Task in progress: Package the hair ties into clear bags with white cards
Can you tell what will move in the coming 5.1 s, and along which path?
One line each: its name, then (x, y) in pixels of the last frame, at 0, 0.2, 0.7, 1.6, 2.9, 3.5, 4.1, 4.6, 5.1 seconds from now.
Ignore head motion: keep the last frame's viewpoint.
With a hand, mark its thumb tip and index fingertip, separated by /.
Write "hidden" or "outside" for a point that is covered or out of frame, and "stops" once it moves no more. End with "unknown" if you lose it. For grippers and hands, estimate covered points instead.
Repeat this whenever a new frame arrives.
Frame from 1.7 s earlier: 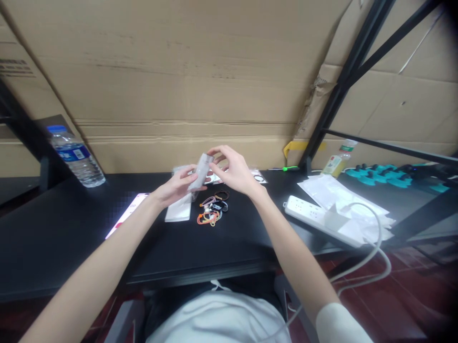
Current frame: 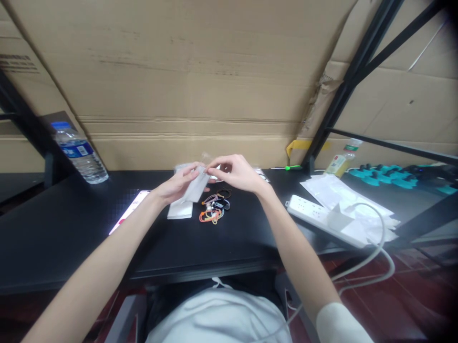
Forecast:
clear bag with white card: (198, 183) (197, 181) (196, 179) (199, 184) (199, 185) (199, 185) (198, 186) (198, 174) (198, 173)
dark hair tie with gold bar: (225, 193) (225, 193) (224, 192) (216, 152) (203, 174) (195, 178) (201, 191) (198, 181) (198, 179)
left hand: (200, 171)/(207, 169) (201, 170)/(206, 167) (197, 165)/(206, 166) (201, 171)/(208, 168) (195, 174)/(211, 166) (187, 174)/(205, 166) (183, 172)/(204, 166) (186, 154)/(211, 162) (189, 154)/(206, 158)
right hand: (209, 171)/(205, 175) (217, 162)/(214, 166) (228, 191)/(229, 187) (218, 141)/(219, 140) (208, 163)/(206, 163) (202, 164)/(193, 167) (202, 175)/(192, 170) (202, 167)/(202, 164) (194, 165)/(195, 155)

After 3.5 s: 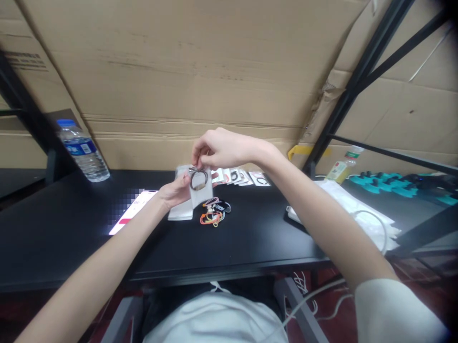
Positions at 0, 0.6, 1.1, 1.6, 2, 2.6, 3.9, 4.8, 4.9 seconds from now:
clear bag with white card: (201, 187) (201, 188) (201, 176) (201, 175) (203, 175) (208, 185) (212, 185) (207, 188) (207, 188)
dark hair tie with gold bar: (199, 180) (203, 194) (200, 183) (200, 181) (202, 183) (208, 190) (213, 188) (207, 194) (207, 194)
left hand: (190, 176)/(207, 168) (186, 174)/(207, 168) (190, 156)/(213, 165) (192, 156)/(209, 161) (202, 161)/(216, 166) (209, 174)/(206, 167) (204, 172)/(210, 172) (206, 174)/(201, 170) (205, 174)/(196, 166)
right hand: (206, 166)/(197, 169) (205, 178)/(196, 172) (205, 169)/(206, 166) (198, 167)/(199, 157) (214, 159)/(215, 153) (216, 170)/(215, 166) (219, 172)/(216, 170) (214, 176)/(214, 174) (214, 178)/(215, 171)

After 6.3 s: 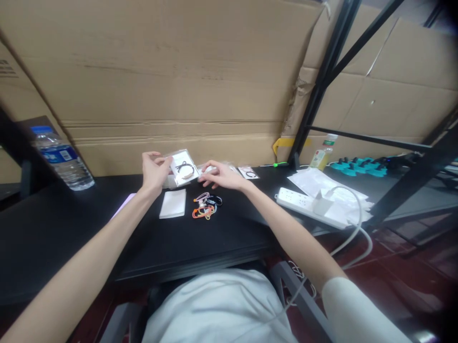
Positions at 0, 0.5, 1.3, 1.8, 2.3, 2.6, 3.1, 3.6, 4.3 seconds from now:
clear bag with white card: (183, 167) (185, 168) (220, 163) (219, 170) stops
dark hair tie with gold bar: (185, 171) (188, 171) (221, 166) (221, 172) hidden hidden hidden hidden hidden
clear plastic bag: hidden hidden (179, 174) (177, 175) (180, 167) (202, 170) (197, 172) stops
left hand: (171, 159)/(158, 155) (177, 165)/(166, 159) (182, 181)/(172, 177) (184, 186)/(176, 183) (178, 168)/(178, 170) (192, 170)/(197, 170) (197, 173)/(193, 162) (204, 185)/(198, 162) (195, 179)/(193, 167)
right hand: (205, 172)/(207, 169) (199, 178)/(194, 179) (226, 168)/(225, 166) (223, 172)/(222, 170) (216, 169)/(213, 164) (215, 163)/(218, 159) (210, 171)/(213, 166) (197, 173)/(205, 173) (202, 169)/(207, 165)

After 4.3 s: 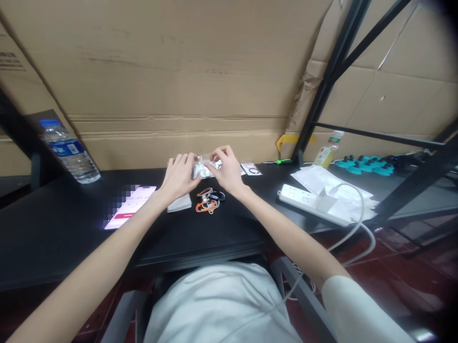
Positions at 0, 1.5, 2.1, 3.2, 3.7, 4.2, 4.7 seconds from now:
clear plastic bag: (203, 168) (202, 168) (195, 158) (188, 155) (188, 159) (194, 169) (195, 167)
white card: (180, 203) (180, 203) (180, 203) (186, 198) (209, 168) (219, 145) (213, 152)
left hand: (199, 174)/(196, 162) (200, 173)/(197, 162) (189, 166)/(185, 153) (188, 167)/(181, 152) (188, 166)/(180, 152) (194, 175)/(189, 161) (196, 172)/(191, 157)
right hand: (205, 164)/(210, 161) (205, 156)/(196, 168) (208, 160)/(208, 160) (187, 193)/(188, 182) (215, 160)/(214, 158) (227, 148)/(233, 135) (222, 155)/(220, 150)

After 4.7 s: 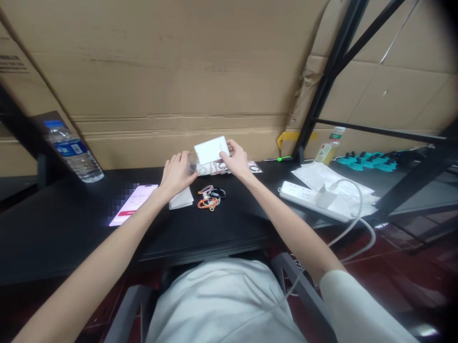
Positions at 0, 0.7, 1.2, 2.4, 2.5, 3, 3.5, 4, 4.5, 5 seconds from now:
clear plastic bag: (195, 165) (195, 164) (197, 165) (203, 169) (203, 169) (203, 171) (197, 162) (198, 163) (199, 165) (201, 168)
white card: (212, 150) (210, 161) (208, 163) (204, 169) (203, 169) (202, 172) (194, 163) (194, 165) (196, 168) (200, 170)
black hair tie with beads: (218, 193) (218, 193) (218, 193) (218, 193) (218, 193) (218, 193) (218, 193) (219, 191) (218, 174) (218, 157)
left hand: (196, 170)/(191, 155) (198, 172)/(193, 156) (199, 175)/(197, 157) (206, 178)/(206, 161) (207, 179)/(207, 161) (208, 180)/(209, 163) (200, 170)/(198, 154) (203, 173)/(197, 155) (207, 176)/(197, 160) (213, 179)/(200, 162)
right hand: (222, 153)/(220, 148) (220, 162)/(218, 162) (216, 163)/(215, 164) (208, 167)/(209, 163) (207, 169)/(208, 163) (203, 172)/(208, 174) (213, 178)/(218, 179) (220, 187)/(218, 187) (220, 165)/(219, 167) (218, 148)/(218, 149)

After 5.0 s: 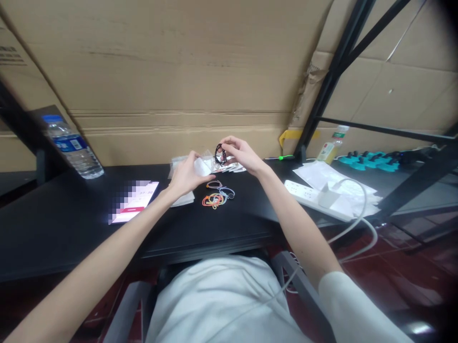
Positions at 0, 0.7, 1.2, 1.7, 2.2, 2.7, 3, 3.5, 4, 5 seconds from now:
clear plastic bag: (203, 166) (196, 159) (195, 173) (201, 174) (200, 173) (201, 175) stops
white card: (202, 168) (194, 163) (195, 176) (201, 176) stops
black hair tie with beads: (220, 154) (229, 178) (229, 181) (228, 171) (232, 173) (229, 184) stops
left hand: (215, 176)/(202, 160) (207, 167)/(191, 154) (208, 160)/(195, 159) (207, 166)/(206, 163) (200, 151)/(214, 161) (194, 147)/(218, 161) (196, 149)/(219, 163) (198, 150)/(220, 171) (202, 150)/(220, 171) (207, 154)/(220, 170)
right hand: (221, 145)/(220, 146) (228, 174)/(225, 169) (228, 187)/(232, 184) (225, 174)/(226, 173) (226, 178)/(231, 177) (216, 160)/(213, 159) (208, 162)/(207, 163) (211, 162)/(212, 165) (210, 167)/(209, 169) (210, 162)/(208, 169)

